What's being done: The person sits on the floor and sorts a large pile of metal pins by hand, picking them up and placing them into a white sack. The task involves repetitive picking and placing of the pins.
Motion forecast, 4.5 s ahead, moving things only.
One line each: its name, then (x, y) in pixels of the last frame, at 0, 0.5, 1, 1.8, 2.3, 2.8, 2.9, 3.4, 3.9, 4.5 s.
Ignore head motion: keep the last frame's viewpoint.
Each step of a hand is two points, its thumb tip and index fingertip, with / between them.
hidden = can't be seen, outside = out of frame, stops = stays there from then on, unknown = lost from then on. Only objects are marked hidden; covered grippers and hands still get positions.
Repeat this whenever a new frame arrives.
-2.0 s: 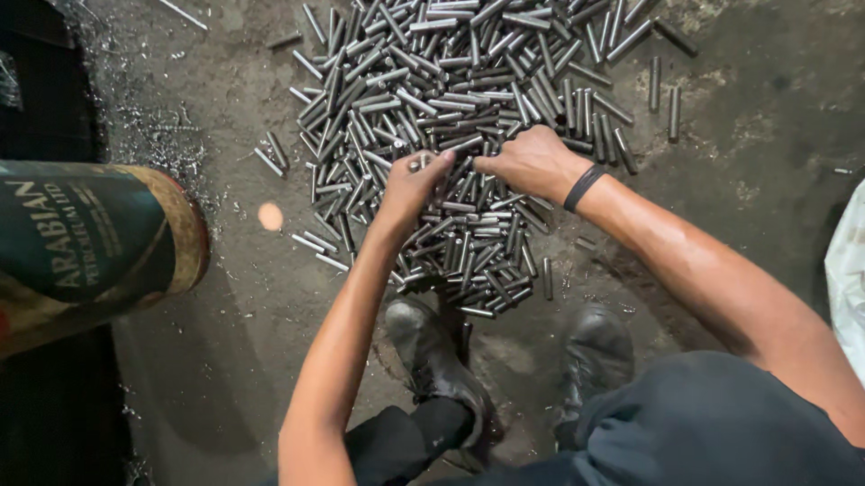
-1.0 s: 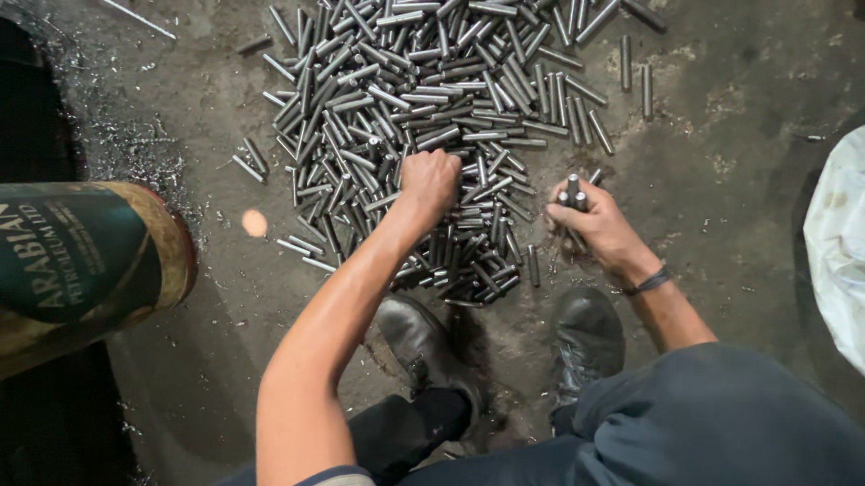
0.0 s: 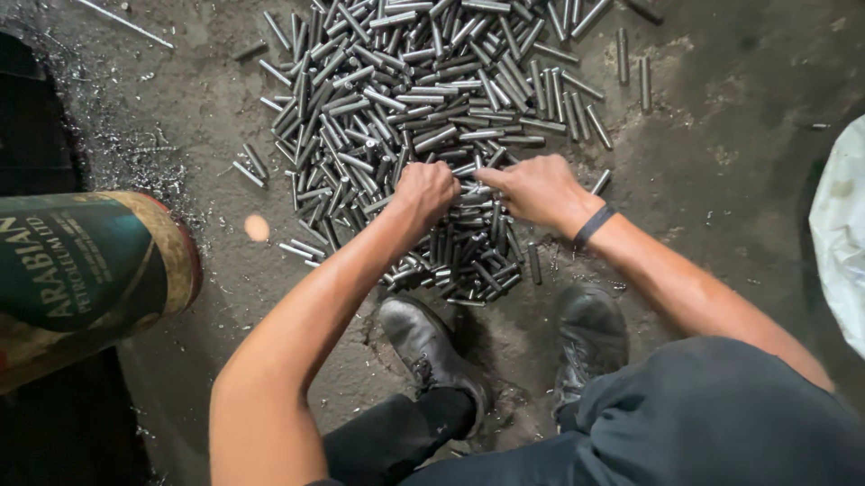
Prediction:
handful of metal pins: (435, 178) (426, 188) (429, 177) outside hidden hidden hidden hidden hidden hidden
handful of metal pins: (503, 193) (481, 167) (488, 166) hidden hidden hidden hidden hidden hidden hidden
handful of metal pins: hidden hidden hidden hidden hidden (479, 143) (480, 149) (486, 150) (500, 143) (532, 161)
handful of metal pins: hidden hidden hidden hidden (563, 180) (536, 184) (534, 177) (586, 179) (587, 127) (646, 164)
left hand: (445, 195)/(445, 189) (427, 195)/(429, 189) (444, 187)/(439, 160) (861, 258)/outside (518, 187)/(522, 173) (496, 141)/(494, 151) (491, 155)/(483, 146) (488, 159)/(497, 146) (501, 165)/(492, 149) (563, 178)/(564, 163)
right hand: (506, 196)/(479, 175) (489, 182)/(495, 181) (491, 189)/(500, 180) outside (597, 178)/(619, 137) (543, 194)/(554, 158) (537, 196)/(532, 168) (581, 183)/(580, 187) (570, 137)/(599, 116) (654, 158)/(652, 168)

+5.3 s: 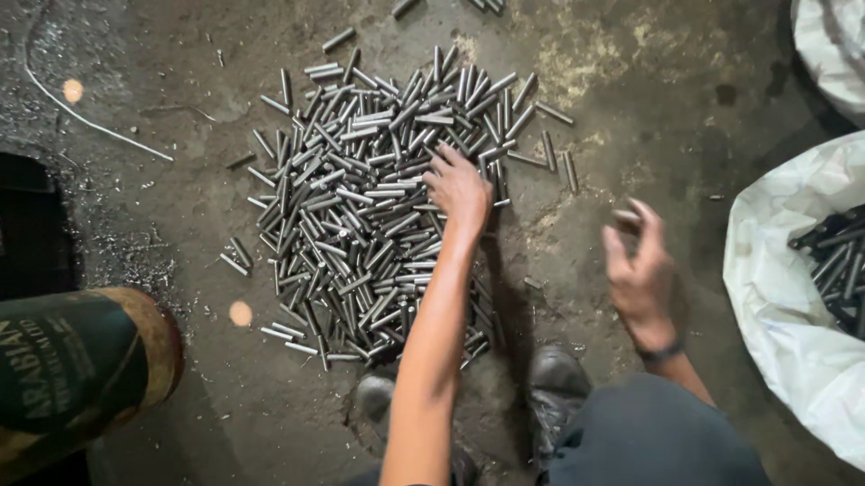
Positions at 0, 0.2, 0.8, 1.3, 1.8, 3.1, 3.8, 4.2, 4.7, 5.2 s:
handful of metal pins: hidden hidden (437, 238) (419, 257) (402, 268) hidden hidden hidden hidden hidden
handful of metal pins: hidden hidden (475, 154) (522, 164) (531, 181) (849, 264) hidden hidden hidden hidden
handful of metal pins: hidden hidden hidden hidden hidden hidden hidden (443, 198) (473, 219) (484, 230)
handful of metal pins: hidden hidden hidden hidden hidden hidden (538, 156) (532, 172) (558, 242) (538, 181)
left hand: (474, 177)/(438, 145) (477, 191)/(445, 151) (428, 237)/(437, 217) (410, 261)/(423, 236) (399, 270)/(409, 244) (580, 247)/(575, 235) (497, 239)/(495, 227) (465, 208)/(442, 205) (469, 227)/(466, 222) (490, 241)/(478, 234)
right hand: (615, 234)/(637, 206) (547, 202)/(561, 169) (463, 181)/(467, 162) (503, 167)/(528, 161) (504, 171)/(510, 183) (795, 275)/(831, 264) (528, 171)/(528, 146) (536, 181)/(528, 171) (544, 221)/(551, 235) (514, 179)/(540, 187)

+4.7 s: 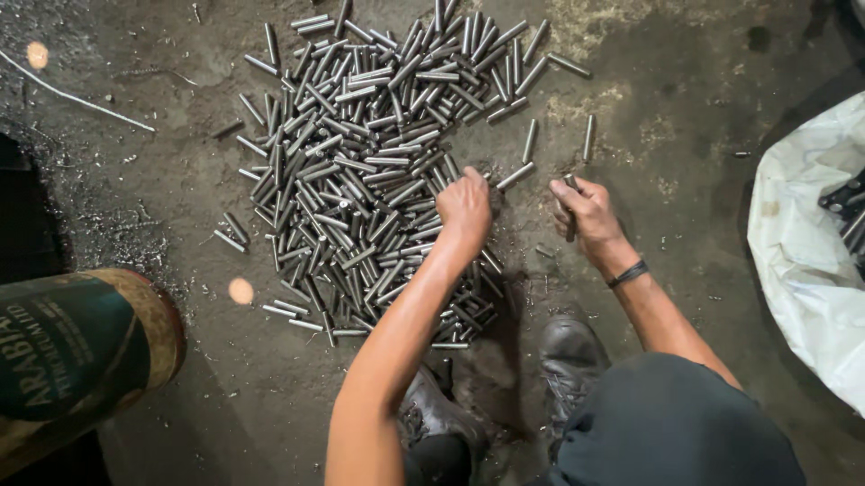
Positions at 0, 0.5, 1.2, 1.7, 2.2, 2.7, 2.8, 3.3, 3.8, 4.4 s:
handful of metal pins: (476, 184) (488, 195) (422, 181) (475, 167) (463, 187) (436, 227) (423, 224) (382, 225) (396, 221) outside
handful of metal pins: (569, 205) (547, 141) (504, 178) (552, 251) (607, 182) (570, 191) (532, 217) (464, 232) (493, 235) hidden
left hand: (473, 192)/(469, 188) (494, 206)/(482, 200) (448, 176)/(443, 187) (475, 179)/(456, 176) (479, 195)/(477, 198) (437, 216)/(434, 212) (424, 214)/(419, 209) (385, 207)/(381, 209) (403, 205)/(406, 209) (817, 267)/(810, 205)
right hand: (555, 183)/(561, 198) (521, 139)/(549, 147) (509, 189)/(514, 169) (548, 246)/(544, 257) (576, 180)/(595, 185) (551, 174)/(551, 182) (510, 211)/(512, 209) (464, 240)/(468, 222) (485, 243)/(497, 245) outside

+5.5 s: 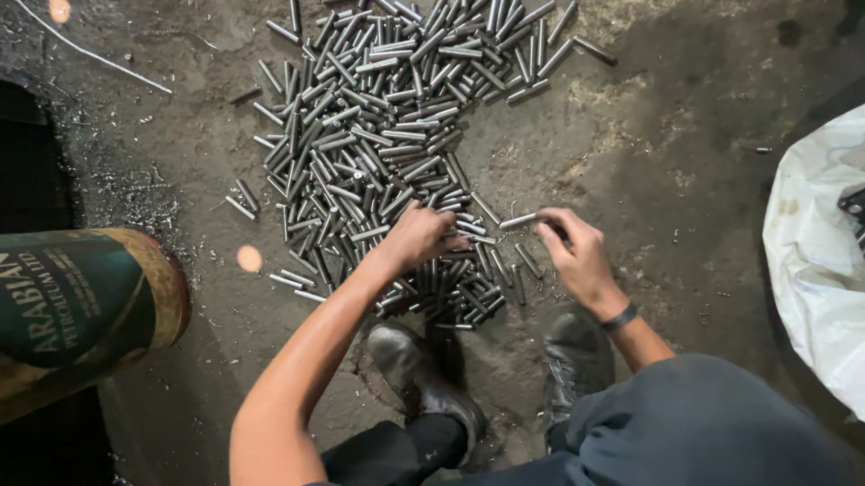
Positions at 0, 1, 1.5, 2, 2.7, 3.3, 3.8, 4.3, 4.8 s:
handful of metal pins: (446, 232) (438, 237) (449, 229) (379, 276) (364, 304) (373, 337) (396, 264) (389, 248) (400, 265)
handful of metal pins: (520, 221) (546, 263) (522, 271) (503, 291) (489, 259) (486, 200) (532, 261) (463, 240) (454, 245)
left hand: (468, 240)/(446, 229) (443, 245)/(439, 239) (456, 243)/(455, 226) (389, 291)/(386, 280) (381, 319)/(378, 321) (394, 356)/(374, 355) (411, 256)/(394, 252) (398, 260)/(393, 267) (406, 284)/(404, 258)
right hand: (543, 228)/(541, 214) (551, 257)/(539, 264) (514, 277)/(529, 264) (501, 295)/(517, 286) (482, 275)/(501, 256) (486, 209)/(498, 199) (524, 258)/(516, 259) (466, 259)/(464, 242) (464, 258)/(456, 246)

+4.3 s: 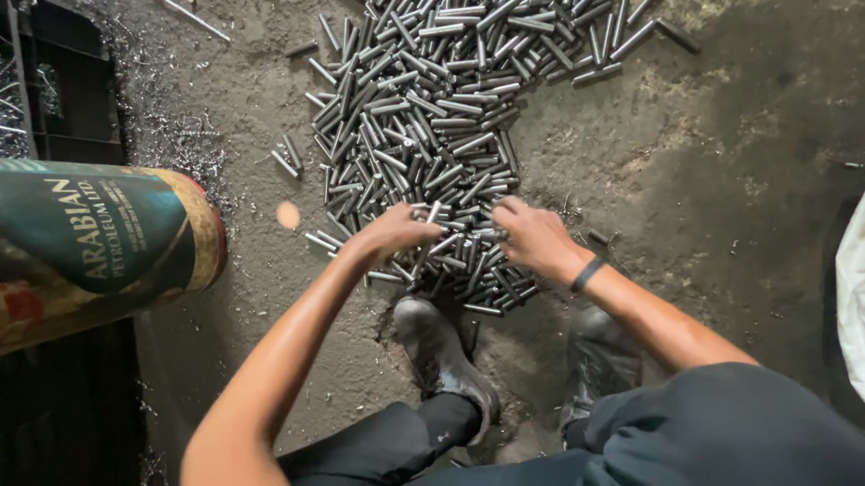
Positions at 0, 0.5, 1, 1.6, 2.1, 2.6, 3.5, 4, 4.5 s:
handful of metal pins: (426, 223) (434, 242) (434, 252) (433, 252) (428, 257) outside hidden hidden hidden
handful of metal pins: (503, 224) (492, 228) (490, 229) (496, 228) (573, 250) outside hidden hidden hidden
handful of metal pins: hidden hidden hidden hidden hidden hidden (447, 197) (471, 205) (489, 203)
handful of metal pins: hidden hidden hidden hidden hidden hidden (504, 206) (538, 220) (559, 218)
left hand: (434, 236)/(427, 242) (438, 261)/(439, 235) (434, 261)/(437, 227) (434, 257)/(429, 240) (455, 277)/(442, 262) outside (456, 222)/(460, 208) (477, 233)/(486, 216) (494, 227)/(503, 211)
right hand: (503, 244)/(504, 226) (500, 242)/(494, 230) (496, 232)/(489, 226) (500, 238)/(494, 225) (557, 249)/(569, 242) outside (513, 226)/(509, 208) (537, 234)/(543, 225) (545, 217)/(554, 221)

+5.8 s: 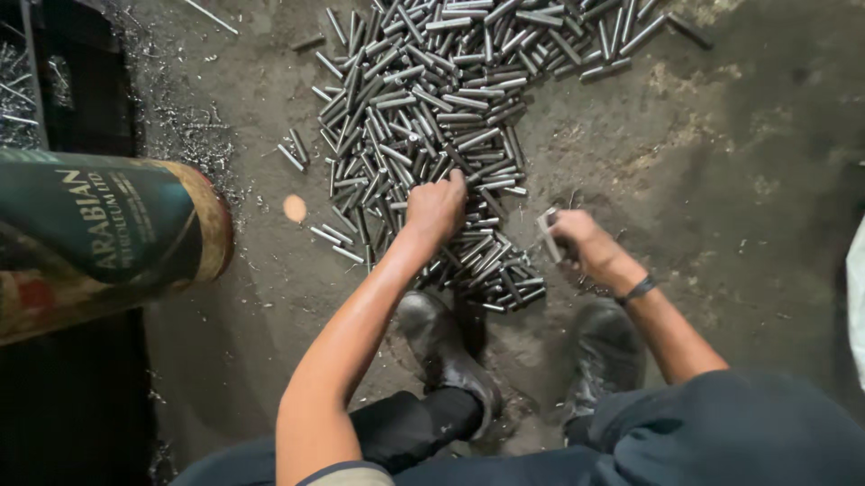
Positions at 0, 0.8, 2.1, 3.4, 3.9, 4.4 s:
handful of metal pins: (447, 193) (422, 170) (434, 181) hidden hidden hidden
handful of metal pins: (553, 235) (512, 203) (544, 246) hidden hidden hidden
handful of metal pins: hidden hidden hidden hidden (465, 190) (450, 206)
handful of metal pins: hidden hidden hidden hidden (497, 228) (484, 240)
left hand: (454, 195)/(450, 183) (441, 169)/(444, 186) (445, 190)/(441, 191) (466, 62)/(440, 24) (471, 223)/(478, 202) (465, 228)/(463, 207)
right hand: (547, 228)/(544, 233) (495, 219)/(516, 192) (534, 248)/(531, 249) (691, 206)/(701, 189) (496, 258)/(491, 227) (481, 252)/(494, 236)

